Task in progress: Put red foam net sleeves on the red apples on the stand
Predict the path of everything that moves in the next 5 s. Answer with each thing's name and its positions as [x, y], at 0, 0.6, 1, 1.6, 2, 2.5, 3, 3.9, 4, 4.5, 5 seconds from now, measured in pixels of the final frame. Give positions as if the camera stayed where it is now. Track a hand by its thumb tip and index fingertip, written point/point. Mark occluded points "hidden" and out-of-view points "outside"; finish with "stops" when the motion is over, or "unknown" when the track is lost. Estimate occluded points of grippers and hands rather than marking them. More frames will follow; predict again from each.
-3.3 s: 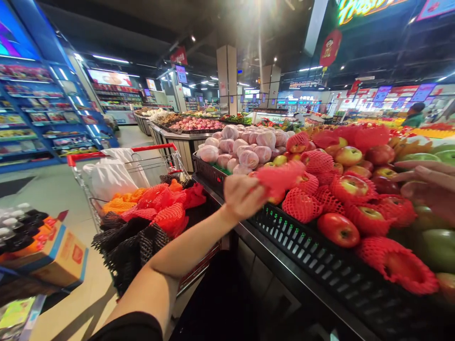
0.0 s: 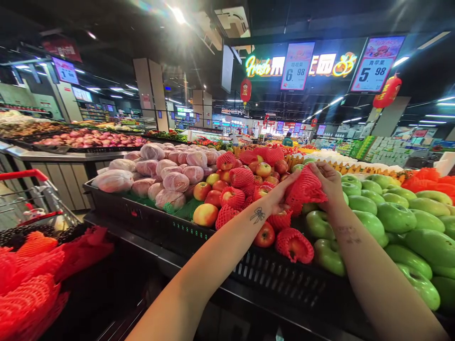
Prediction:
red foam net sleeve: [306, 188] [302, 181] [302, 182] [302, 183] [299, 180] [311, 181] [308, 175] [289, 172] [290, 172] [287, 177] [268, 158]
red apple: hidden [294, 205] hidden hidden hidden [314, 181] [313, 175] [286, 171] [286, 172] [283, 175] [261, 159]
left hand: [299, 171]/[302, 188] [290, 162]/[300, 178] unknown

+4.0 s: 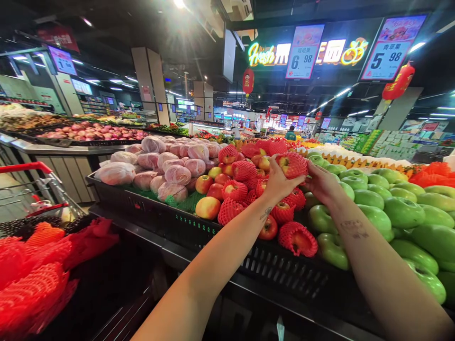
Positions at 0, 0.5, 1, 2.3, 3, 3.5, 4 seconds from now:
red foam net sleeve: [294, 165] [290, 170] [270, 149] [189, 199] stops
red apple: [290, 165] [286, 169] [263, 150] [188, 193] stops
red foam net sleeve: hidden hidden hidden [73, 222] [80, 166] [298, 252] hidden
left hand: [306, 177]/[282, 155] [299, 168]/[280, 160] [285, 156]/[263, 131] [97, 208]/[102, 203] [76, 167]/[65, 162] [301, 248]/[303, 229] [228, 193]/[222, 191]

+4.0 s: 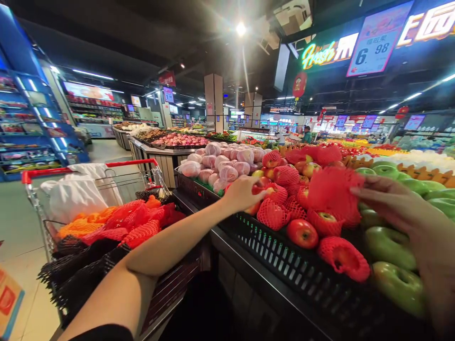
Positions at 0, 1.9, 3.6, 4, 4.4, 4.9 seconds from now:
red foam net sleeve: hidden [370, 197] [357, 176] [358, 183] [365, 175] [359, 178]
red-yellow apple: [252, 204] hidden hidden hidden [375, 182] [362, 180]
left hand: [269, 194]/[264, 192] [357, 171]/[364, 185] [332, 162]/[342, 173] [337, 162]/[332, 173] [335, 165]/[329, 174] [341, 185]/[360, 162]

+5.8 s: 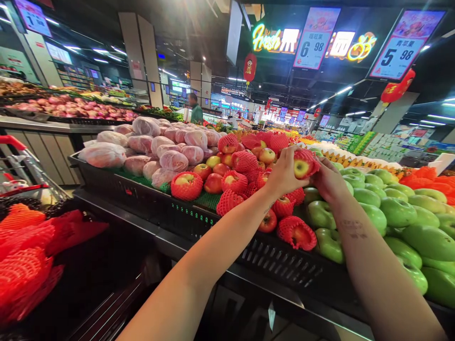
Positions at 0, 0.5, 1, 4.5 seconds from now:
red foam net sleeve: [306, 163] [239, 136] [211, 191] [207, 198]
red-yellow apple: [301, 167] [230, 154] [208, 188] [207, 193]
left hand: [305, 178]/[302, 150] [255, 159]/[217, 108] [215, 202]/[213, 181] [216, 188]/[220, 177]
right hand: [308, 158]/[316, 162] [311, 158]/[316, 158] [311, 160]/[319, 157] [306, 166]/[307, 164]

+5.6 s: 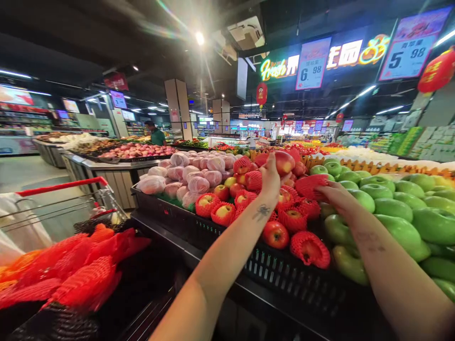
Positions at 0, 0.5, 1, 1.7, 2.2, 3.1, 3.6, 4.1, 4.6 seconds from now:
red foam net sleeve: [311, 186] [320, 193] [319, 183] [321, 183] [311, 178] [310, 174] [321, 180] [312, 186] [315, 176]
red apple: [282, 163] [299, 176] [328, 205] [301, 183] [304, 184] [300, 180] [310, 183] hidden hidden
left hand: [270, 153]/[272, 158] [306, 169]/[306, 180] [339, 205]/[333, 199] [314, 178]/[303, 184] [318, 198]/[303, 176] [312, 189]/[297, 164] [303, 173]/[304, 176] [295, 168]/[294, 176] [297, 172]/[298, 178]
right hand: [310, 189]/[311, 185] [308, 187]/[318, 183] [312, 185]/[317, 181] [317, 185]/[323, 182] [318, 183]/[306, 175] [308, 174]/[296, 189] [302, 189]/[304, 180] [299, 203]/[299, 188] [309, 188]/[313, 175]

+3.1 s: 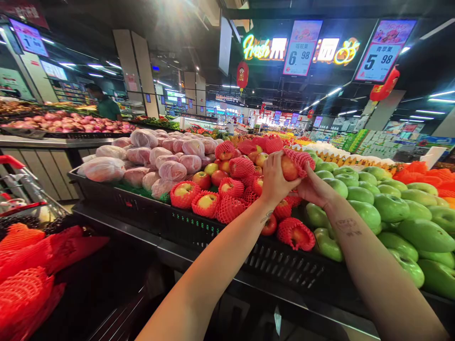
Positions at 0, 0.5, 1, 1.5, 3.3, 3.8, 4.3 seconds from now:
red foam net sleeve: [300, 162] [309, 168] [301, 175] [304, 164] [290, 171] [292, 172] [258, 157]
red apple: [290, 168] [299, 171] hidden hidden [288, 172] [290, 172] [259, 157]
left hand: [299, 177]/[288, 152] [294, 161]/[295, 164] [286, 155]/[285, 163] [286, 160]/[287, 166] [300, 185]/[286, 161] [303, 183]/[286, 162] [269, 164]/[256, 145]
right hand: [300, 162]/[285, 177] [291, 177]/[292, 168] [289, 191]/[288, 176] [299, 176]/[301, 163] [296, 165]/[299, 168] [298, 169]/[298, 173] [283, 182]/[288, 182]

